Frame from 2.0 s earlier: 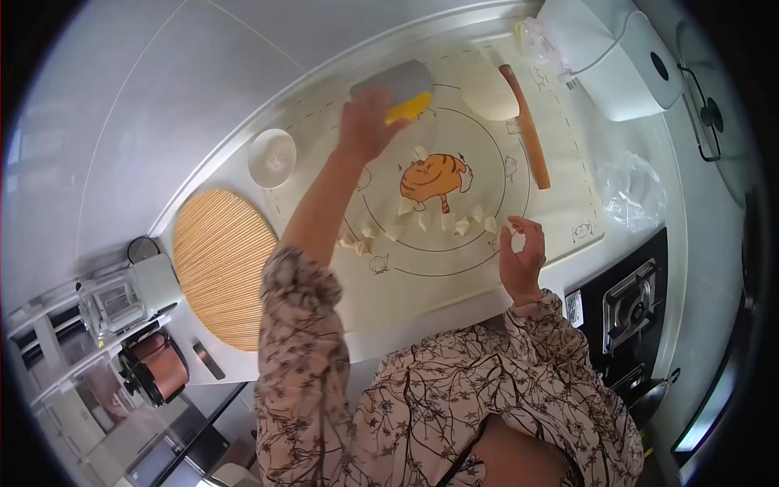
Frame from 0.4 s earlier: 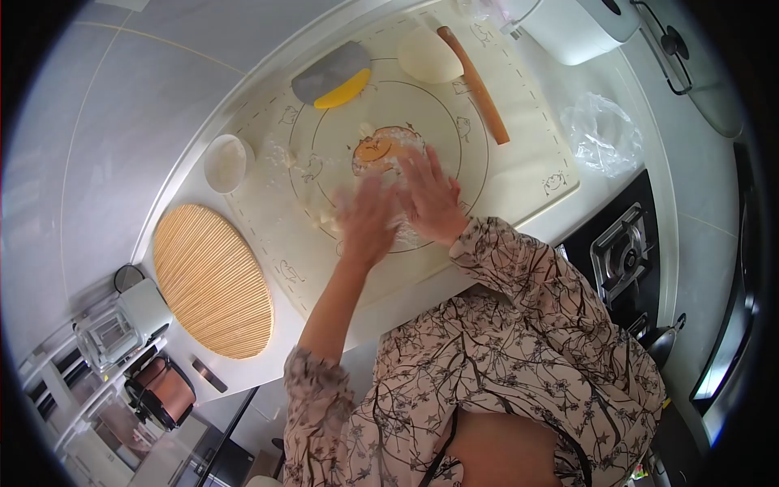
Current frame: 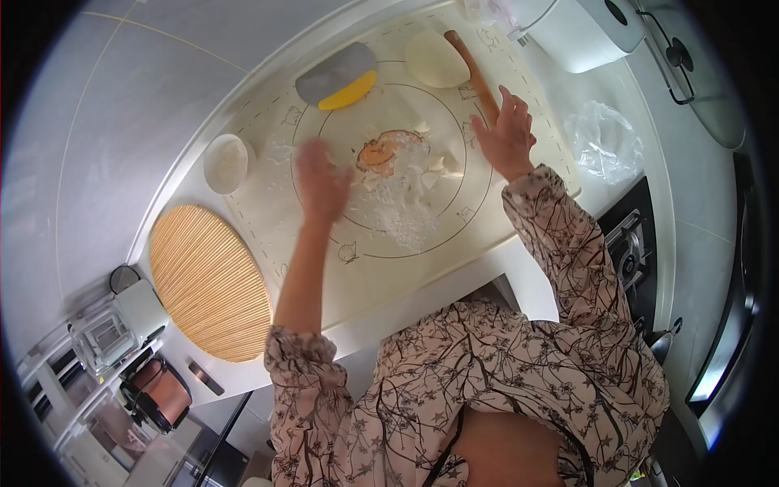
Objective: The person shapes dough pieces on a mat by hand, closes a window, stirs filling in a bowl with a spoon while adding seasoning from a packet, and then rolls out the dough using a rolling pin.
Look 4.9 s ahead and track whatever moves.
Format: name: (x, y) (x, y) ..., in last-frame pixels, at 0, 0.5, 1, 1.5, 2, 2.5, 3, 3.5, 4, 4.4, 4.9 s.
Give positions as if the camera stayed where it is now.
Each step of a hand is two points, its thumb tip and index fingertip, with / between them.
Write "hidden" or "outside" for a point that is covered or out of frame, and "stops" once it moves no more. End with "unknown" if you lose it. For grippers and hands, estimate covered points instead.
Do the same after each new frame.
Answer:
wooden rolling pin: (477, 80) (477, 80) (477, 80) (477, 80) (477, 80) (488, 93) (507, 135) (501, 131) (499, 133) stops
left hand: (350, 166)/(324, 139) (413, 203)/(416, 166) (411, 185)/(403, 168) (519, 258)/(525, 256) (471, 166)/(464, 130) (403, 172)/(404, 138) (375, 209)/(371, 174) (368, 229)/(368, 194) (384, 232)/(385, 201) (376, 208)/(363, 168) (320, 207)/(311, 196)
right hand: (474, 118)/(501, 91) (508, 75)/(509, 82) (491, 60)/(461, 66) (457, 47)/(458, 51) (473, 81)/(501, 64) (486, 125)/(498, 122) (496, 167)/(506, 166) (493, 167)/(506, 163) stops

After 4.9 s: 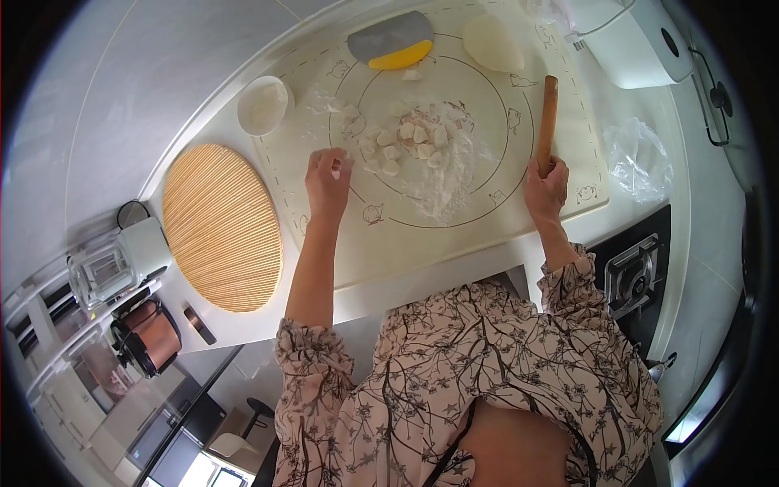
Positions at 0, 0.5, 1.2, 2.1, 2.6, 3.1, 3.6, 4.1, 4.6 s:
small dough piece: (337, 167) (334, 200) (348, 218) (322, 201) (307, 191) stops
small dough piece: hidden hidden hidden hidden (366, 191) (361, 206) (367, 204) (363, 215) hidden
left hand: (352, 166)/(344, 153) (342, 195)/(337, 176) (353, 216)/(349, 202) (327, 158)/(324, 151) (374, 191)/(371, 185) (378, 202)/(362, 187) (376, 202)/(371, 187) (369, 211)/(368, 203) (372, 168)/(354, 144)

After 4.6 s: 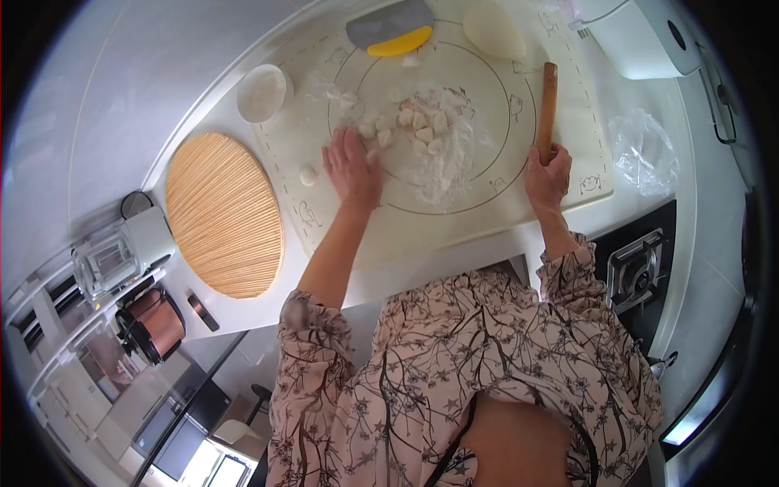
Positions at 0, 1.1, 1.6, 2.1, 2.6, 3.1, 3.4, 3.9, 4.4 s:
small dough piece: hidden (395, 195) (372, 216) (363, 207) (352, 197) (340, 185) stops
small dough piece: hidden hidden hidden hidden (379, 134) (379, 197) (377, 206) hidden hidden
left hand: (373, 152)/(354, 129) (385, 197)/(385, 184) (383, 208)/(372, 196) (387, 163)/(353, 141) (387, 148)/(390, 133) (391, 197)/(384, 184) (388, 206)/(379, 187) (412, 161)/(369, 135) (379, 142)/(363, 127)

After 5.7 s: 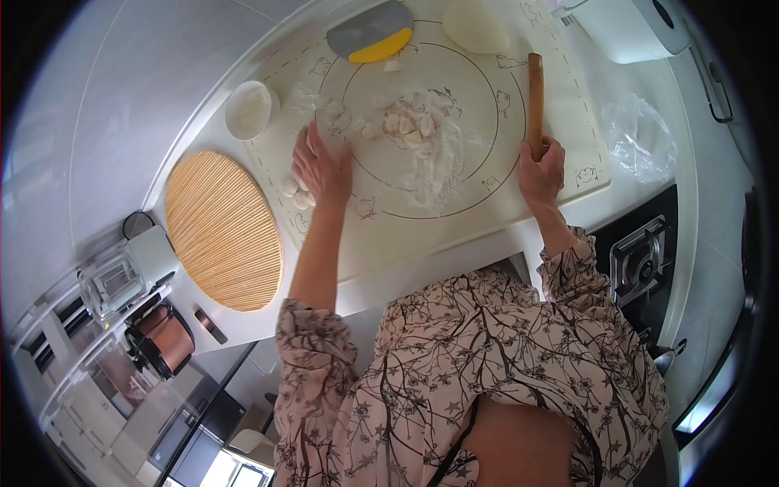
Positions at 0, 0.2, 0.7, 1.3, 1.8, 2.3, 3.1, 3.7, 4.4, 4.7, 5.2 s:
small dough piece: hidden (364, 131) (363, 199) (366, 208) (346, 201) (325, 192) (325, 192) (325, 192) (325, 192) (325, 192) hidden
small dough piece: hidden hidden hidden hidden hidden (373, 181) (350, 175) (333, 171) stops
small dough piece: hidden hidden hidden hidden hidden hidden hidden (373, 185) (370, 190) (359, 190) (341, 191)
left hand: (353, 150)/(321, 121) (360, 139)/(363, 124) (374, 205)/(360, 200) (381, 210)/(357, 195) (361, 142)/(342, 123) (380, 182)/(377, 170) (339, 132)/(324, 114) (380, 182)/(374, 172) (377, 194)/(372, 177) (385, 164)/(360, 138) (327, 107)/(307, 94)

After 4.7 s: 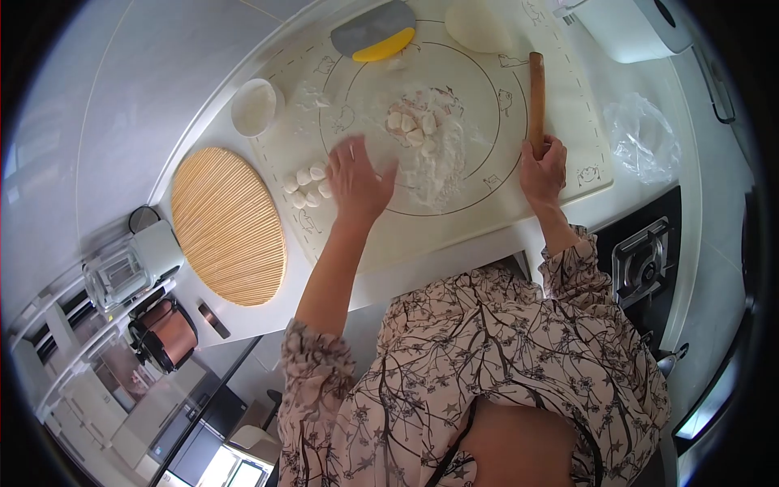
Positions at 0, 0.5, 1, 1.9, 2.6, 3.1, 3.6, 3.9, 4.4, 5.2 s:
small dough piece: (362, 187) (344, 188) (326, 189) hidden hidden hidden hidden hidden hidden hidden
small dough piece: hidden (317, 104) (369, 188) (331, 169) hidden hidden hidden hidden hidden hidden
small dough piece: hidden hidden hidden (392, 128) (379, 185) (353, 168) (325, 152) stops
small dough piece: hidden hidden hidden hidden hidden hidden (386, 186) (368, 178) (337, 165) hidden
small dough piece: hidden hidden hidden hidden hidden hidden hidden hidden (384, 141) (372, 157)
left hand: (387, 161)/(363, 135) (331, 105)/(311, 92) (383, 186)/(371, 170) (397, 130)/(395, 118) (389, 182)/(373, 166) (367, 101)/(352, 86) (392, 181)/(380, 166) (388, 135)/(366, 114) (396, 143)/(394, 132) (384, 157)/(371, 144)

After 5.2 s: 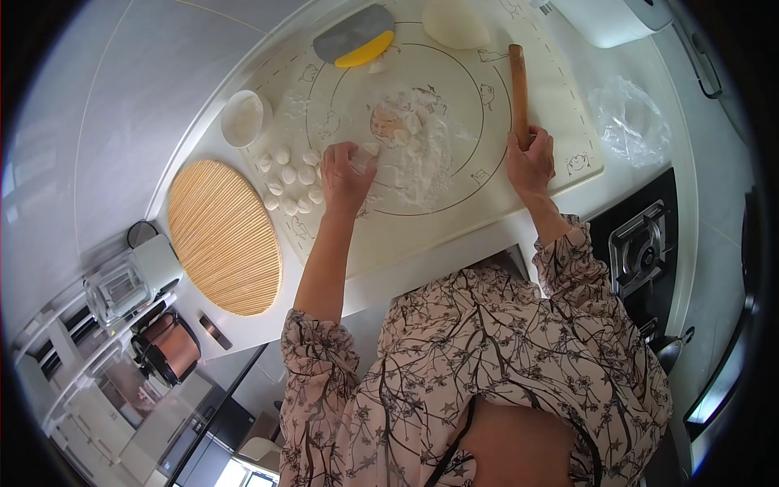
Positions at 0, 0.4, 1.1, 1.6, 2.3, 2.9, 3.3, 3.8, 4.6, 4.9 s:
small dough piece: (362, 161) (373, 170) (348, 164) (331, 160) (331, 160) hidden hidden hidden hidden hidden
small dough piece: hidden hidden hidden (385, 150) (376, 177) (347, 166) (322, 156) hidden hidden hidden
small dough piece: hidden hidden hidden hidden hidden hidden (375, 174) (368, 186) (340, 166) (340, 166)
left hand: (373, 160)/(359, 147) (379, 171)/(375, 158) (389, 133)/(356, 111) (401, 148)/(396, 142) (385, 181)/(379, 169) (354, 128)/(345, 111) (387, 181)/(371, 168) (381, 175)/(356, 149) (393, 167)/(393, 151) (394, 172)/(383, 157)

